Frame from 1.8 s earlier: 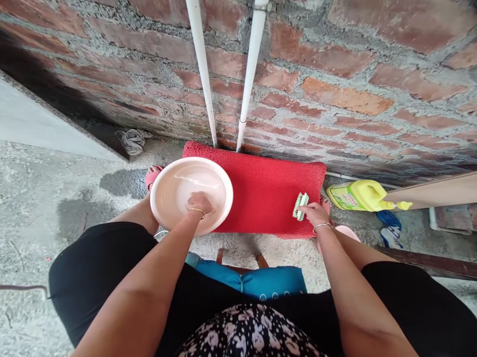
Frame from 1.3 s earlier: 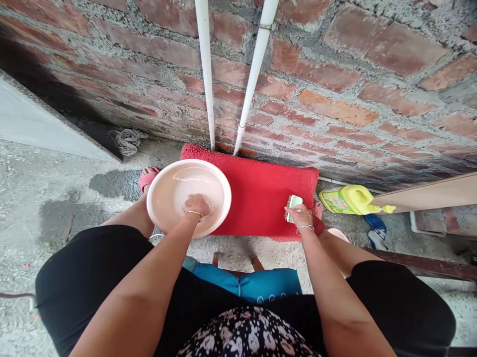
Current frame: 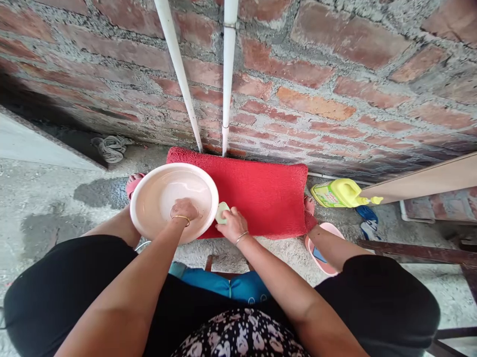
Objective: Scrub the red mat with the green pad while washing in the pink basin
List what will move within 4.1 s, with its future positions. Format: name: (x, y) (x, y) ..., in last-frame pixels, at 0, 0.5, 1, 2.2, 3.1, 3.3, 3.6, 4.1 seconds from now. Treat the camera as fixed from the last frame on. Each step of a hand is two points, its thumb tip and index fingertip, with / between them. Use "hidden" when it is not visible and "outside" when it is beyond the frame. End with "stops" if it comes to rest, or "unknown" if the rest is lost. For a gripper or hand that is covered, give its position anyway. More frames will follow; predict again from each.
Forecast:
pale green scrub brush: (222, 212) (306, 218) (225, 223) (279, 191) (240, 175) (299, 187) (289, 181) (229, 166)
right hand: (220, 223)/(226, 218) (296, 220)/(303, 221) (224, 237)/(229, 231) (273, 200)/(278, 197) (235, 184)/(239, 180) (290, 191)/(297, 190) (281, 184)/(288, 183) (227, 176)/(231, 170)

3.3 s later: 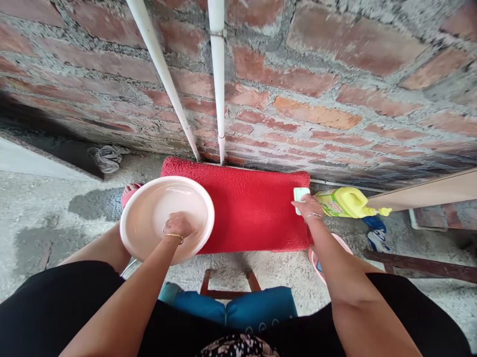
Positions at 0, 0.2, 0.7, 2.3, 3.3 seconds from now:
pale green scrub brush: (301, 197) (291, 192) (227, 176) (310, 187) (314, 201)
right hand: (292, 201)/(299, 200) (282, 195)/(289, 194) (224, 187)/(229, 181) (293, 189)/(299, 190) (303, 203)/(311, 204)

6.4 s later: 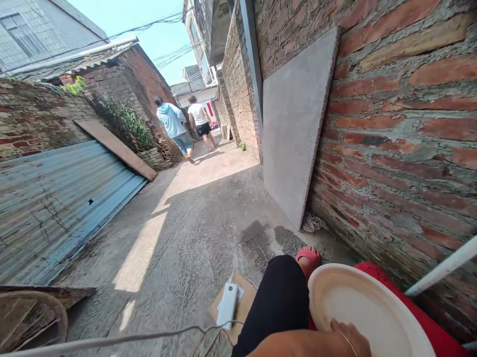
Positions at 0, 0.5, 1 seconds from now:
pink plastic basin: (369, 322) (356, 313) (355, 311)
left hand: outside/(364, 338) (363, 339)/(362, 329) (373, 353)/(368, 317)

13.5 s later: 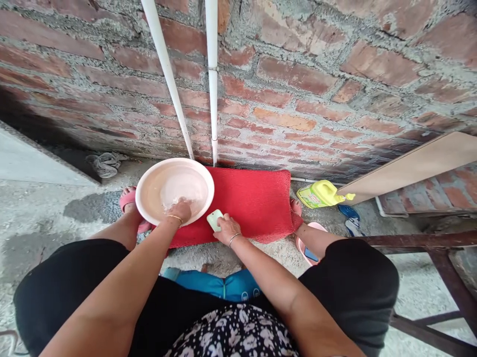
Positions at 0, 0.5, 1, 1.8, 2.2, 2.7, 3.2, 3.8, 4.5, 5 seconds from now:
pale green scrub brush: (215, 220) (293, 223) (225, 229) (257, 209) (291, 215) (197, 228) (212, 219) (229, 209) (218, 209) (227, 216)
right hand: (217, 234)/(220, 225) (282, 226)/(288, 226) (228, 244)/(229, 235) (256, 220)/(258, 214) (282, 220)/(288, 218) (205, 240)/(203, 231) unknown

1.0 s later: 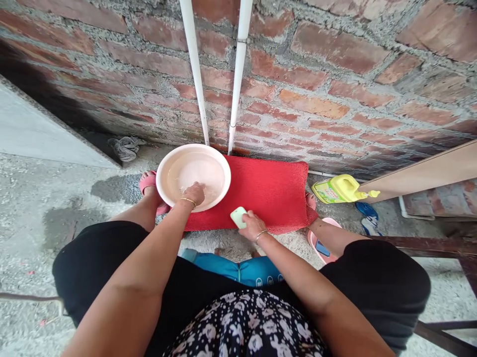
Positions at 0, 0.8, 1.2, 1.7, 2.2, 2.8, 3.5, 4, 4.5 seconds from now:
pale green scrub brush: (238, 216) (271, 199) (306, 208) (212, 214) (226, 206) (243, 197) (232, 197) (242, 204) (235, 195)
right hand: (241, 231)/(242, 222) (269, 210)/(272, 204) (296, 212)/(303, 211) (219, 225)/(217, 217) unknown

